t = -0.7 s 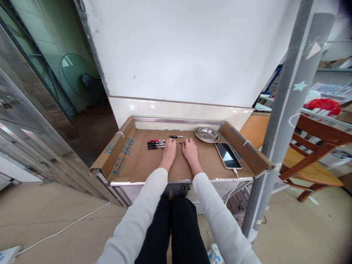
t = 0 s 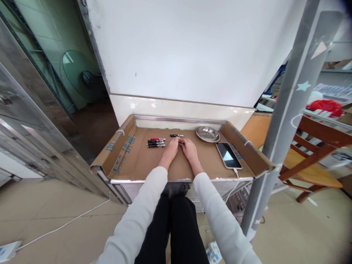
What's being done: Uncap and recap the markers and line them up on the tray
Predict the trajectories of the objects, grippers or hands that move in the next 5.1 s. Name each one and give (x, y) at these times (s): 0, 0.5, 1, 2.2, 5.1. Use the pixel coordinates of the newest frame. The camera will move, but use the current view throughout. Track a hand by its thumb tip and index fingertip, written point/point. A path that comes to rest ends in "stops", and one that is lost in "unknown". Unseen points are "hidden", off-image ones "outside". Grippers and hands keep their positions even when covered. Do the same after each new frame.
black marker: (177, 136) (179, 137) (180, 140) (155, 149) (158, 150)
left hand: (177, 144)/(182, 142) (179, 143)/(180, 135) (181, 142)/(181, 141) (160, 151)/(161, 146) unknown
right hand: (182, 143)/(180, 142) (189, 143)/(188, 142) (189, 143)/(187, 142) (184, 147)/(184, 136) (161, 152)/(160, 151)

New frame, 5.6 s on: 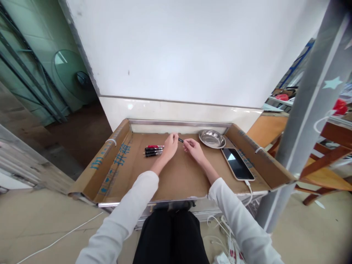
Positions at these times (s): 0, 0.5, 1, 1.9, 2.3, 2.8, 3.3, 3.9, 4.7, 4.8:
black marker: (181, 141) (180, 140) (180, 140) (177, 147) (177, 146) stops
black marker: (153, 155) (153, 155) (153, 155) (153, 155) (153, 155) (153, 155) (153, 155) (158, 152) (169, 154) (169, 153)
left hand: (177, 134)/(180, 133) (176, 135)/(177, 129) (172, 133)/(174, 129) (175, 151)/(176, 150) (176, 148)/(175, 146) (173, 149)/(172, 149) (176, 148)/(174, 147) (159, 153)/(159, 151) (170, 156)/(170, 154) (172, 154)/(171, 153)
right hand: (185, 141)/(184, 141) (188, 142)/(183, 140) (187, 143)/(184, 141) (181, 152)/(179, 149) (186, 149)/(185, 149) (186, 148)/(185, 148) (184, 147)/(183, 148) (185, 149)/(182, 149) (178, 148)/(176, 149) (179, 146)/(178, 147)

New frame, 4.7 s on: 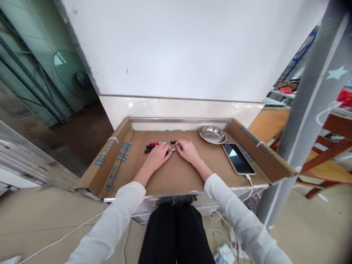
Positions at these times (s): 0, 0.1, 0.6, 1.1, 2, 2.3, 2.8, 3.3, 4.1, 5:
black marker: (169, 151) (169, 150) (176, 142) (177, 137) (179, 139) (179, 140) (179, 148) (177, 146) (178, 144) (178, 142)
left hand: (171, 153)/(170, 152) (172, 151)/(172, 150) (176, 145)/(175, 143) (177, 140)/(175, 132) (175, 139)/(175, 132) (171, 138)/(172, 132) (177, 150)/(180, 151) (175, 147)/(177, 145) (176, 146)/(176, 144) (172, 143)/(173, 143)
right hand: (178, 146)/(176, 146) (180, 143)/(178, 144) (183, 140)/(181, 143) (185, 137)/(183, 137) (185, 140)/(183, 138) (184, 141)/(184, 137) (186, 136)/(188, 135) (180, 149)/(177, 146) (184, 146)/(181, 147) (184, 147)/(177, 146)

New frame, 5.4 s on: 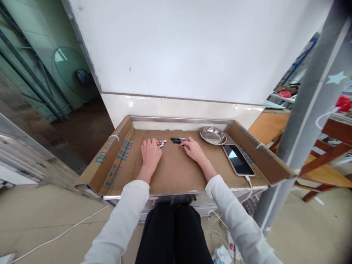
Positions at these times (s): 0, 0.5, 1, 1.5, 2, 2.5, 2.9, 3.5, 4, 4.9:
black marker: (157, 147) (162, 147) (175, 143) (175, 143) (174, 142) (177, 149) (177, 147) (178, 145) stops
left hand: (156, 146)/(158, 144) (165, 147)/(166, 146) (174, 144)/(171, 138) (174, 144)/(171, 139) (167, 140)/(165, 137) (177, 150)/(177, 151) (174, 151)/(178, 148) stops
right hand: (186, 146)/(180, 147) (184, 141)/(181, 141) (182, 142)/(180, 140) (181, 143)/(178, 142) (181, 143)/(178, 141) (187, 137)/(188, 136) (182, 148)/(179, 149) (184, 150)/(183, 147) (185, 148)/(184, 149) (184, 147)/(182, 148)

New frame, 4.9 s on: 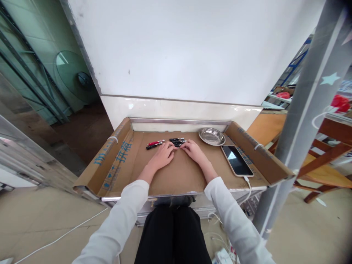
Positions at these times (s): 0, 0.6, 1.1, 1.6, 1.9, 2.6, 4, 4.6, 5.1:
black marker: (155, 146) (157, 144) (165, 141) (176, 141) (178, 143) (176, 140) (177, 150) stops
left hand: (173, 153)/(178, 150) (158, 145)/(158, 142) (168, 143)/(168, 141) (172, 144)/(171, 136) (173, 146)/(172, 140) (170, 143)/(167, 137) (175, 153)/(176, 151) (174, 152)/(177, 152) (155, 145)/(155, 141)
right hand: (183, 148)/(180, 149) (181, 148)/(179, 148) (183, 139)/(179, 141) (181, 143)/(179, 141) (182, 142)/(180, 141) (182, 143)/(182, 139) (179, 153)/(178, 151) (184, 149)/(182, 150) (183, 150)/(180, 150)

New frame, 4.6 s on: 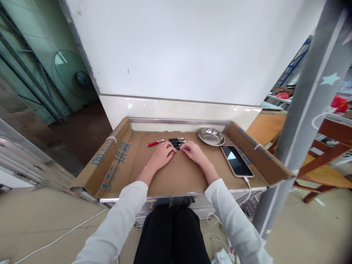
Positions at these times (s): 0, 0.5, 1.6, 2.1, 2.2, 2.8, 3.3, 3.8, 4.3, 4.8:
red marker: (156, 143) (156, 143) (180, 146) (178, 146) (177, 145) (178, 155) (175, 152) (178, 153) stops
left hand: (173, 152)/(176, 152) (155, 145)/(154, 141) (175, 149)/(176, 139) (173, 147)/(173, 143) (170, 145)/(170, 142) (178, 157)/(179, 157) (174, 153)/(174, 153) (180, 159)/(179, 158) (176, 154)/(175, 151) (163, 142)/(161, 142)
right hand: (184, 149)/(181, 150) (182, 150)/(180, 150) (183, 146)/(181, 143) (184, 146)/(181, 143) (185, 145)/(182, 143) (184, 146)/(184, 142) (180, 159)/(175, 153) (183, 160)/(181, 156) (183, 153)/(183, 150) (191, 147)/(190, 142)

